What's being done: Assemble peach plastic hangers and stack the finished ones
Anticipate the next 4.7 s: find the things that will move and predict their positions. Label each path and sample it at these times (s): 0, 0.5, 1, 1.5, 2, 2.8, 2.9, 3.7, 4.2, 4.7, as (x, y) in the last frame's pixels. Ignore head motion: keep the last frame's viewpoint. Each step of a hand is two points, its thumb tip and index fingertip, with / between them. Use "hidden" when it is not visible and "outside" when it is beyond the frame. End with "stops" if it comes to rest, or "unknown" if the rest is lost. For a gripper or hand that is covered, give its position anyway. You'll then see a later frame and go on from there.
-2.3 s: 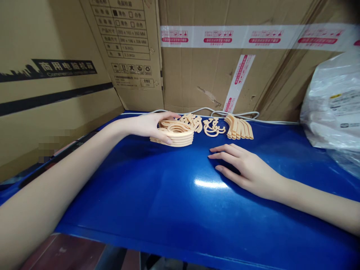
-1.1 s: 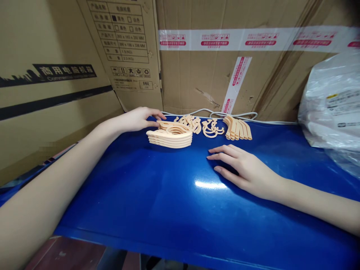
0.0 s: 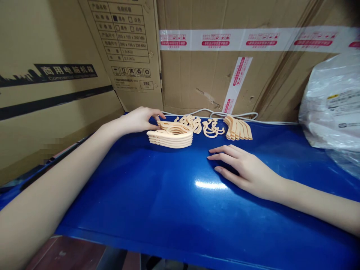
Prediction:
peach plastic hanger arm: (248, 128) (248, 128) (248, 128) (248, 128) (248, 128) (248, 128) (248, 128) (248, 128) (250, 129) (257, 125)
peach plastic hanger arm: (244, 128) (244, 128) (244, 128) (244, 128) (244, 128) (244, 128) (244, 128) (244, 128) (248, 128) (255, 124)
left hand: (162, 129)/(165, 120) (162, 131)/(166, 123) (162, 128)/(162, 124) (163, 126)/(163, 125) (162, 127)/(164, 123) (216, 171)/(225, 157) (214, 177)/(221, 162) (215, 175)/(219, 166) stops
right hand: (218, 168)/(208, 162) (218, 168)/(208, 162) (218, 168)/(208, 162) (218, 168)/(209, 162) (218, 168)/(209, 162) (220, 157)/(215, 153) (223, 153)/(216, 151) (251, 129)/(247, 130) (244, 130)/(250, 128) (257, 128)/(265, 125)

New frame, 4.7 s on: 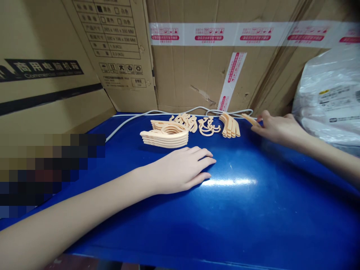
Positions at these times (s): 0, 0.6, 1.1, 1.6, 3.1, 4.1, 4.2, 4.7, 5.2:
peach plastic hanger arm: (253, 122) (221, 165) (215, 169) (215, 171) (215, 175) (215, 174) (215, 174) stops
peach plastic hanger arm: (251, 121) (222, 161) (215, 164) (215, 166) (214, 169) stops
peach plastic hanger hook: (204, 133) (204, 133) (204, 133) (204, 133) (208, 140) (220, 153) stops
left hand: (211, 176)/(216, 165) (209, 166)/(205, 159) (202, 173)/(198, 167) (204, 173)/(196, 171) (207, 172)/(200, 166) (206, 173)/(198, 170) (206, 174)/(198, 170) (205, 174)/(198, 170) (206, 177)/(198, 174)
right hand: (252, 125)/(260, 122) (230, 171)/(231, 171) (224, 175)/(226, 172) (223, 176)/(221, 170) (229, 156)/(209, 150) (245, 165)/(227, 165) (245, 165)/(227, 165) (243, 165)/(225, 164) (241, 165)/(224, 162)

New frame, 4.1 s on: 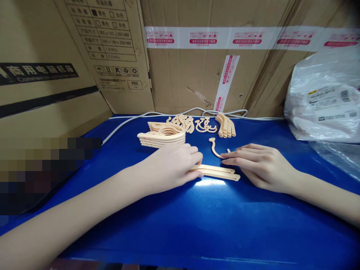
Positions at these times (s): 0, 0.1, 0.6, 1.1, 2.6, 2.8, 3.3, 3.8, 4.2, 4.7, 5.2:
small curved peach plastic clip: hidden hidden hidden hidden (184, 121) (184, 121) (185, 121) (184, 120) (201, 111) (200, 142) (196, 142)
left hand: (203, 173)/(195, 170) (203, 173)/(195, 170) (202, 174)/(195, 170) (203, 177)/(195, 173) (203, 178)/(196, 175) (203, 178)/(195, 174) (203, 178)/(195, 173) (203, 179)/(195, 173) (203, 177)/(196, 174) (198, 160)/(191, 156) (190, 158)/(190, 158)
right hand: (240, 164)/(223, 164) (240, 163)/(223, 164) (237, 164)/(221, 164) (236, 163)/(220, 161) (191, 121)/(181, 118) (187, 121)/(180, 119) (187, 121)/(183, 119) (187, 120)/(184, 119) (204, 112)/(206, 108) (202, 145)/(205, 145) (209, 138)/(209, 136)

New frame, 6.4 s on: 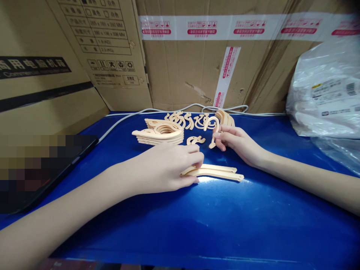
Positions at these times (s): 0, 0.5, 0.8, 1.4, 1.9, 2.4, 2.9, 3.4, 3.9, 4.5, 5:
peach plastic hanger arm: (211, 173) (219, 175) (223, 173) (223, 174) (223, 174) (224, 176) (233, 162) (187, 160) (173, 153) (182, 156) (180, 153)
peach plastic hanger hook: (215, 127) (210, 133) (210, 134) (209, 133) (209, 134) (208, 134) (209, 134) (211, 135) (211, 132) (212, 130) (213, 130)
left hand: (197, 178)/(192, 175) (202, 175)/(198, 174) (206, 173)/(199, 172) (204, 172)/(198, 174) (204, 173)/(199, 173) (206, 177)/(199, 175) (203, 152)/(198, 156) (199, 121)/(202, 128) (204, 149)/(191, 160) (200, 166)/(186, 166) (193, 152)/(186, 158)
right hand: (212, 135)/(218, 140) (211, 138)/(216, 143) (211, 140)/(216, 143) (210, 141)/(215, 144) (209, 142)/(214, 145) (209, 141)/(214, 145) (209, 142)/(213, 145) (209, 140)/(214, 146) (212, 138)/(216, 143) (209, 141)/(213, 143) (209, 142)/(213, 144)

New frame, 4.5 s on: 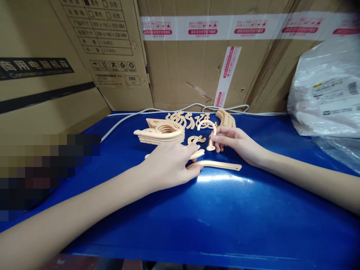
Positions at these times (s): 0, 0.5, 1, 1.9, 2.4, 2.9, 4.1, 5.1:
peach plastic hanger arm: (183, 155) (181, 152) (190, 151) (194, 153) (192, 154) (192, 154) (197, 164) (187, 164)
peach plastic hanger arm: (214, 164) (214, 164) (214, 164) (214, 164) (214, 164) (214, 164) (212, 157) (220, 156)
left hand: (201, 165)/(187, 165) (194, 151)/(187, 157) (201, 153)/(196, 160) (205, 156)/(203, 157) (204, 156)/(202, 154) (202, 156)/(197, 158) (204, 154)/(200, 155) (211, 151)/(206, 155)
right hand: (209, 140)/(213, 143) (210, 141)/(214, 143) (215, 135)/(217, 129) (215, 138)/(213, 134) (213, 139)/(213, 135) (210, 142)/(217, 136) (207, 161)/(202, 162) (205, 162)/(217, 166)

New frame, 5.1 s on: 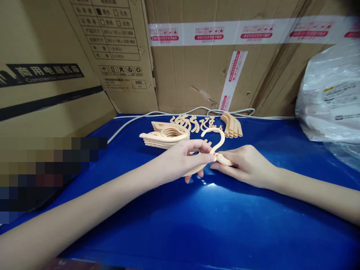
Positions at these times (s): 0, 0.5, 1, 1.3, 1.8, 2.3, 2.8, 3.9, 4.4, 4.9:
peach plastic hanger arm: (195, 170) (193, 170) (192, 172) (193, 170) (193, 167) (193, 165) (181, 161) (183, 162) (201, 168) (211, 167)
peach plastic hanger arm: (228, 161) (226, 162) (226, 163) (229, 163) (230, 163) (230, 163) (230, 162) (226, 139) (222, 135) (223, 134)
left hand: (219, 157)/(213, 161) (219, 158)/(214, 162) (218, 162)/(215, 162) (218, 160)/(212, 162) (217, 159)/(215, 159) (216, 159)/(215, 156) (214, 163)/(212, 165) (213, 161)/(212, 164) (217, 173)/(221, 162) (216, 172)/(214, 169)
right hand: (212, 167)/(224, 172) (213, 170)/(226, 172) (214, 170)/(226, 170) (215, 171)/(225, 170) (215, 167)/(228, 169) (213, 165)/(228, 169) (211, 168)/(230, 170) (226, 140)/(229, 146) (221, 143)/(220, 141) (231, 143)/(222, 139)

